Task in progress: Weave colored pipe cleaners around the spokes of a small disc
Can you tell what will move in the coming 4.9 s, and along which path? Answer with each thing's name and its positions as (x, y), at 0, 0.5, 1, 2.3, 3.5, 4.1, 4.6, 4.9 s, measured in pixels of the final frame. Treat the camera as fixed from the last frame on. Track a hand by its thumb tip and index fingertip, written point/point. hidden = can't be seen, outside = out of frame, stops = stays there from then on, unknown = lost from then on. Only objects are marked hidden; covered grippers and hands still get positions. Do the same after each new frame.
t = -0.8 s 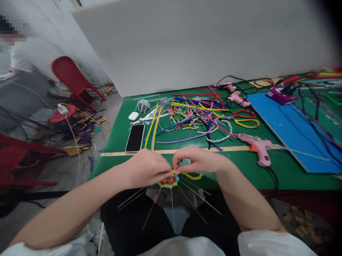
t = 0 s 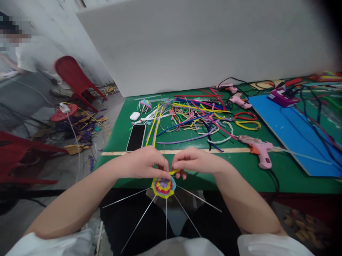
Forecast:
multicolored woven disc with white spokes: (164, 186) (159, 186) (160, 183) (164, 169) (159, 165) (161, 165) (164, 169) (166, 178)
yellow pipe cleaner: (175, 171) (181, 162) (187, 154) (175, 162) (181, 156) (173, 157) (171, 160) (177, 155)
left hand: (171, 179)/(168, 180) (169, 178)/(160, 180) (167, 171)/(163, 171) (165, 167)/(169, 167) (163, 156)/(162, 158) (163, 162)/(165, 158) (167, 161)/(167, 162) (172, 169)/(169, 173)
right hand: (173, 169)/(174, 175) (171, 181)/(172, 181) (171, 164)/(171, 168) (177, 161)/(179, 163) (187, 155)/(186, 158) (168, 162)/(169, 161) (171, 163)/(176, 163) (175, 160)/(176, 161)

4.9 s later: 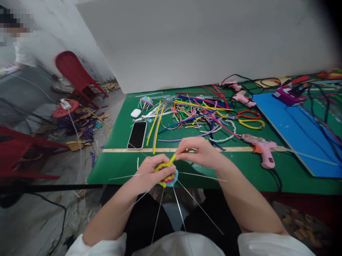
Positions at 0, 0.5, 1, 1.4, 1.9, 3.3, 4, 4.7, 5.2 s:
multicolored woven disc with white spokes: (167, 176) (169, 167) (161, 178) (159, 179) (153, 183) (144, 230) (164, 224) (161, 213) (158, 213)
yellow pipe cleaner: (179, 153) (175, 161) (187, 149) (173, 165) (187, 197) (159, 210) (182, 212) (179, 200) (196, 205)
left hand: (174, 167)/(170, 171) (171, 169)/(173, 168) (167, 162)/(170, 170) (166, 173)/(165, 178) (162, 177)/(160, 182) (153, 225)/(143, 230) (178, 223)/(174, 220) (173, 208)/(173, 210) (170, 206)/(171, 210)
right hand: (177, 158)/(178, 159) (177, 162)/(176, 162) (176, 157)/(172, 158) (174, 163)/(171, 165) (169, 179)/(170, 176) (162, 212)/(162, 214) (185, 215)/(184, 213) (184, 205)/(183, 204) (189, 213)/(191, 211)

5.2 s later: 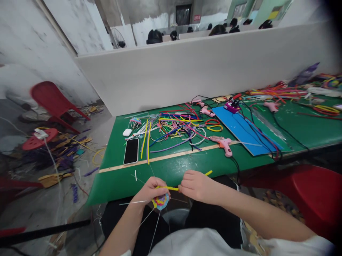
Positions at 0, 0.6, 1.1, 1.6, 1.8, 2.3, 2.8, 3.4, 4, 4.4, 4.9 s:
multicolored woven disc with white spokes: (161, 200) (158, 179) (152, 170) (145, 172) (142, 171) (147, 174) (153, 173) (156, 183) (154, 171) (154, 173) (153, 182)
yellow pipe cleaner: (184, 186) (171, 168) (168, 160) (162, 161) (162, 160) (162, 162) (158, 163) (167, 172) (162, 162) (164, 160) (162, 167)
left hand: (169, 190)/(170, 197) (164, 172)/(165, 176) (159, 164)/(160, 168) (150, 165)/(153, 168) (147, 164)/(149, 167) (152, 168)/(154, 172) (154, 167)/(158, 169) (161, 178)/(159, 183) (153, 164)/(152, 171) (153, 165)/(155, 169) (155, 175)/(159, 178)
right hand: (181, 191)/(182, 191) (179, 167)/(175, 169) (179, 158)/(176, 160) (169, 159)/(167, 159) (171, 158)/(167, 158) (170, 162)/(164, 157) (157, 163)/(158, 165) (170, 170)/(168, 173) (164, 161)/(166, 164) (166, 159)/(169, 162) (162, 169)/(160, 168)

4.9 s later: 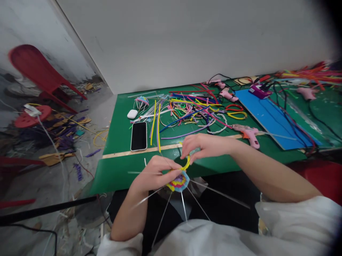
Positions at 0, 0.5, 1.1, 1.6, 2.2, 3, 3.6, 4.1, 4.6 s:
multicolored woven disc with white spokes: (178, 181) (178, 169) (183, 171) (183, 182) (180, 181) (182, 184) (178, 174) (184, 165) (188, 184)
yellow pipe cleaner: (188, 161) (185, 163) (186, 161) (189, 171) (188, 169) (190, 174) (200, 156) (196, 153) (189, 165)
left hand: (181, 172)/(184, 174) (180, 166)/(183, 163) (185, 167)/(186, 169) (189, 177)/(189, 181) (188, 174)/(187, 177) (190, 179)/(187, 184) (185, 165)/(183, 169) (186, 165)/(189, 161) (190, 182)/(186, 187)
right hand: (190, 164)/(183, 161) (188, 165)/(189, 167) (190, 161)/(188, 163) (190, 171)/(188, 171) (190, 171)/(188, 170) (190, 179)/(191, 180) (188, 161)/(185, 162) (190, 155)/(188, 157) (188, 163)/(188, 166)

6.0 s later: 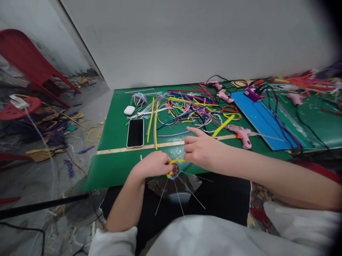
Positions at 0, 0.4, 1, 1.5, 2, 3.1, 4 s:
multicolored woven disc with white spokes: (173, 170) (175, 178) (176, 183) (175, 187) (166, 175) (168, 139) (174, 136)
yellow pipe cleaner: (197, 151) (189, 159) (179, 172) (177, 171) (176, 164) (184, 142) (186, 143)
left hand: (173, 166)/(165, 174) (179, 174)/(173, 181) (180, 179)/(174, 183) (178, 183)/(175, 189) (170, 160)/(173, 179) (174, 147)/(173, 143) (156, 137)/(160, 140)
right hand: (190, 154)/(194, 161) (192, 158)/(192, 160) (181, 174)/(179, 174) (180, 171)/(178, 172) (178, 165)/(173, 164) (184, 142)/(182, 143) (192, 141)/(190, 143)

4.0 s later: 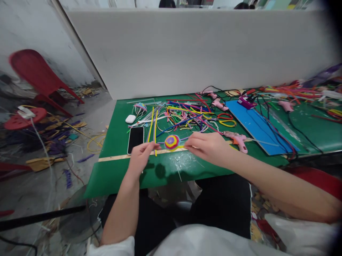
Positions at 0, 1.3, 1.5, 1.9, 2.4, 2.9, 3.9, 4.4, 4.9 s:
multicolored woven disc with white spokes: (172, 142) (163, 171) (165, 169) (167, 174) (170, 151) (167, 150) (169, 158) (172, 154) (170, 163)
yellow pipe cleaner: (183, 148) (180, 162) (179, 160) (178, 161) (183, 145) (181, 146) (205, 154) (184, 147) (181, 157)
left hand: (155, 144)/(160, 146) (166, 167)/(168, 180) (165, 157)/(172, 174) (169, 166)/(173, 164) (163, 151)/(165, 149) (166, 155)/(164, 149) (167, 166)/(171, 161) (162, 170)/(160, 168) (174, 162)/(174, 154)
right hand: (188, 146)/(187, 149) (187, 165)/(182, 166) (186, 163)/(182, 162) (184, 161)/(181, 161) (187, 147)/(185, 148) (181, 146)/(182, 148) (183, 150)/(181, 151) (188, 147)/(186, 149) (182, 156)/(178, 156)

